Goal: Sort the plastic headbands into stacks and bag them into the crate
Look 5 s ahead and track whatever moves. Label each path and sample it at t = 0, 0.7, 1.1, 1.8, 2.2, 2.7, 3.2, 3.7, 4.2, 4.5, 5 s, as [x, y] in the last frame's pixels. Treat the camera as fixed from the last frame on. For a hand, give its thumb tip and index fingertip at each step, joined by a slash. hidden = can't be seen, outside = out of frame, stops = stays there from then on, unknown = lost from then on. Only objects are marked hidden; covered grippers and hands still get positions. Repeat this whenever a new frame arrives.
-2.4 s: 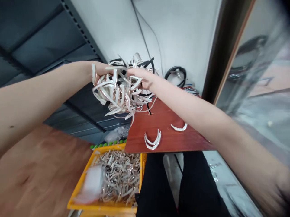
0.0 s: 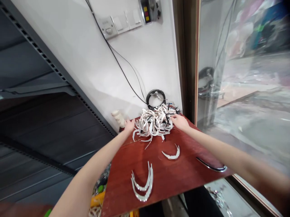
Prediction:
nested stack of white headbands: [143, 192] [143, 192] [145, 190] [144, 187] [144, 189] [148, 192] [148, 192] [148, 193] [149, 191] [149, 189] [150, 189]
cream headband with gold trim: [172, 157] [172, 156] [182, 173] [177, 180] stops
white plastic headband: hidden hidden hidden hidden hidden [144, 145] [133, 160] [133, 160] [133, 160] [133, 161] [135, 163]
white plastic headband: hidden hidden hidden hidden hidden hidden [149, 145] [143, 181] [145, 185] hidden hidden
right hand: [171, 118]/[170, 119] [175, 164]/[169, 157] [186, 178]/[177, 173] [150, 188]/[146, 186] [147, 188]/[146, 191] [149, 145]/[149, 146] [148, 141]/[151, 137] [149, 165]/[147, 151] [148, 182]/[149, 185] [139, 160]/[136, 158] [140, 158]/[136, 154]

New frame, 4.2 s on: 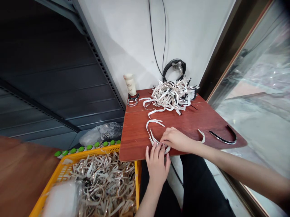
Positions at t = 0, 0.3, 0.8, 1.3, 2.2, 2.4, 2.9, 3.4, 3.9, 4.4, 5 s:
nested stack of white headbands: [160, 148] [161, 146] [161, 146] [162, 146] [161, 145] stops
white plastic headband: [149, 122] [148, 123] [153, 124] [158, 132] hidden hidden hidden hidden hidden hidden hidden
white plastic headband: [153, 112] [153, 112] [153, 112] [153, 112] [151, 111] [160, 123] [156, 135] [156, 133] [158, 133] hidden hidden
white plastic headband: [145, 102] [145, 102] [145, 102] [145, 102] [145, 102] [145, 102] [145, 102] [145, 102] [144, 104] [162, 131] [160, 132]
left hand: [166, 154]/[165, 145] [167, 154]/[167, 146] [167, 154]/[166, 145] [168, 153]/[166, 145] [167, 154]/[164, 143] [168, 153]/[165, 142] [168, 153]/[164, 142] [165, 147]/[161, 136] [167, 147]/[163, 135] [166, 146]/[162, 134] [164, 152]/[166, 146]
right hand: [162, 141]/[162, 143] [154, 124]/[149, 122] [158, 121]/[152, 117] [168, 130]/[164, 132] [155, 115]/[153, 116] [157, 118]/[159, 121] [156, 131]/[157, 133] [157, 126]/[156, 126] [144, 106]/[145, 107] [153, 116]/[157, 119] [160, 126]/[161, 128]

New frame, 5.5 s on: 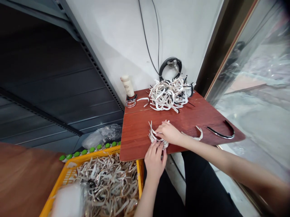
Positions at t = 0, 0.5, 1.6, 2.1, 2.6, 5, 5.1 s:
nested stack of white headbands: [159, 142] [159, 141] [159, 142] [159, 143] [160, 142] [163, 146] [163, 146]
left hand: [163, 150]/[164, 144] [163, 150]/[161, 139] [164, 152]/[158, 140] [163, 153]/[159, 143] [162, 153]/[156, 142] outside outside

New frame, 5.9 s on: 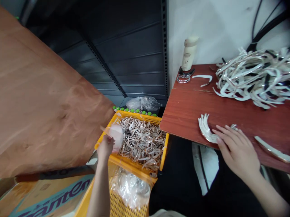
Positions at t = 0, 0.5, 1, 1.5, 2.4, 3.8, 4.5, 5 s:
nested stack of white headbands: [212, 136] [212, 136] [212, 136] [212, 136] [212, 136] [196, 157] [178, 158] [184, 164]
small clear plastic bag: hidden [191, 159] [196, 163] [193, 162] [190, 161] [167, 152] [169, 153] [169, 153]
right hand: [219, 142]/[215, 131] [197, 173]/[193, 162] [218, 167]/[204, 158] [214, 167]/[201, 157] [201, 169]/[201, 175] [200, 165]/[197, 161] [184, 170]/[182, 168] [189, 154]/[193, 163]

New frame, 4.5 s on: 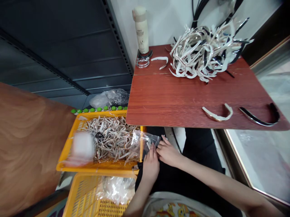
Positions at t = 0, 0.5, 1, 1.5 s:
nested stack of white headbands: [152, 146] [158, 150] [153, 148] [139, 158]
small clear plastic bag: [144, 145] [144, 145] [150, 148] [138, 159]
left hand: [153, 159]/[156, 145] [153, 159]/[155, 143] [152, 161]/[150, 142] [135, 176]/[136, 162]
right hand: [159, 155]/[157, 154] [160, 140]/[165, 146] [158, 150]/[155, 151] [142, 174]/[137, 170]

